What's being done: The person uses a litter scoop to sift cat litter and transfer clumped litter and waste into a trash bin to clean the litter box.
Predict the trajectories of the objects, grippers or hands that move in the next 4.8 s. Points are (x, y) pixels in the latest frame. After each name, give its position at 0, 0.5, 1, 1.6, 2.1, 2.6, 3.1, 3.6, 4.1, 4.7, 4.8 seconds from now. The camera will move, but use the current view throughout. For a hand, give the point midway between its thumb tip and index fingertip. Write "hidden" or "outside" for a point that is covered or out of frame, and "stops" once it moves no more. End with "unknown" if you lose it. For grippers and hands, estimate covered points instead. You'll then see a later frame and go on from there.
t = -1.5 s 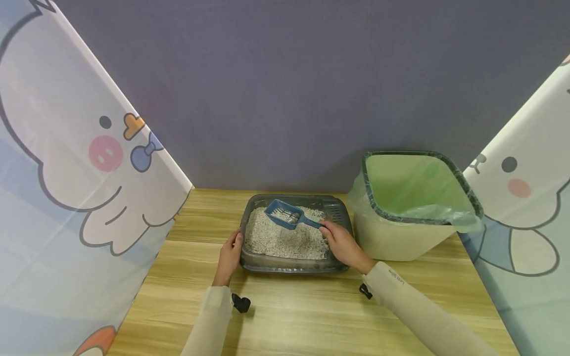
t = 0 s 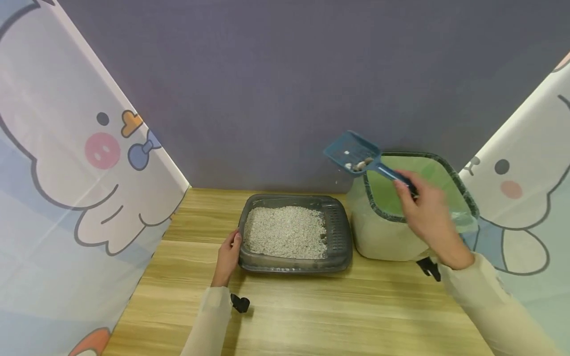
blue slotted litter scoop: (367, 160) (430, 174) (428, 173) (338, 203) (310, 239) (292, 249) (278, 244) (276, 243) (271, 238) (288, 218) (293, 214)
right hand: (399, 177) (466, 188) (468, 187) (368, 216) (315, 237) (299, 255) (286, 250) (285, 246) (285, 241) (310, 229) (314, 227)

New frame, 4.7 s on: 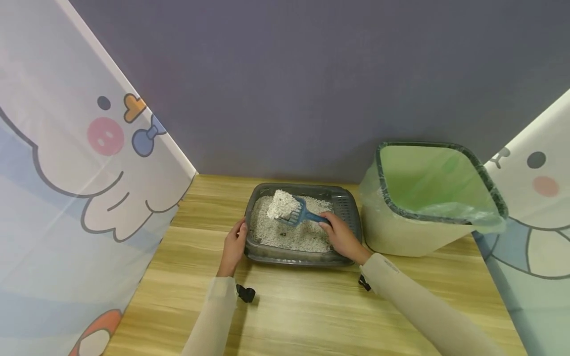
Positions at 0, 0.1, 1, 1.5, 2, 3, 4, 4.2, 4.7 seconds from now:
blue slotted litter scoop: (296, 211) (301, 207) (310, 198) (305, 205) (306, 203) (305, 216) (332, 189) (370, 175) (458, 171)
right hand: (318, 223) (323, 222) (333, 218) (332, 221) (332, 221) (330, 228) (370, 207) (411, 196) (508, 188)

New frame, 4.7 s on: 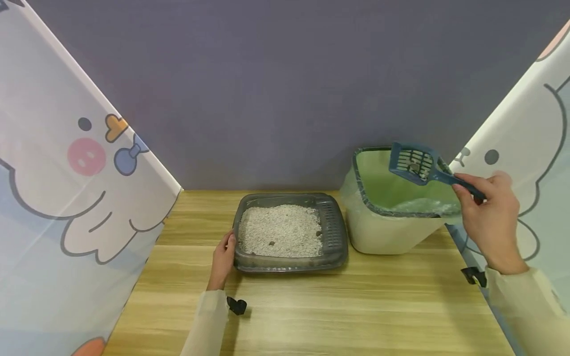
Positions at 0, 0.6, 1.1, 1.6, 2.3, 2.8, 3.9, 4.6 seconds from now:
blue slotted litter scoop: (425, 169) (430, 160) (325, 214) (308, 242) (302, 240) (284, 242) (265, 233) (284, 210)
right hand: (467, 181) (465, 181) (358, 231) (321, 242) (314, 239) (296, 244) (285, 240) (307, 226)

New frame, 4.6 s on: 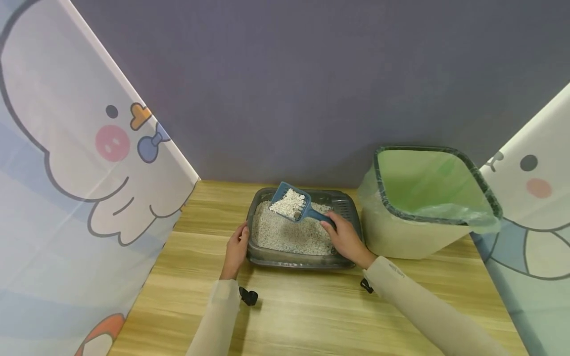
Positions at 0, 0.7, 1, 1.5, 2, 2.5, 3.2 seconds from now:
blue slotted litter scoop: (298, 207) (305, 207) (303, 210) (305, 203) (308, 200) (391, 159) (452, 167)
right hand: (321, 224) (328, 222) (328, 223) (329, 220) (338, 214) (435, 174) (505, 183)

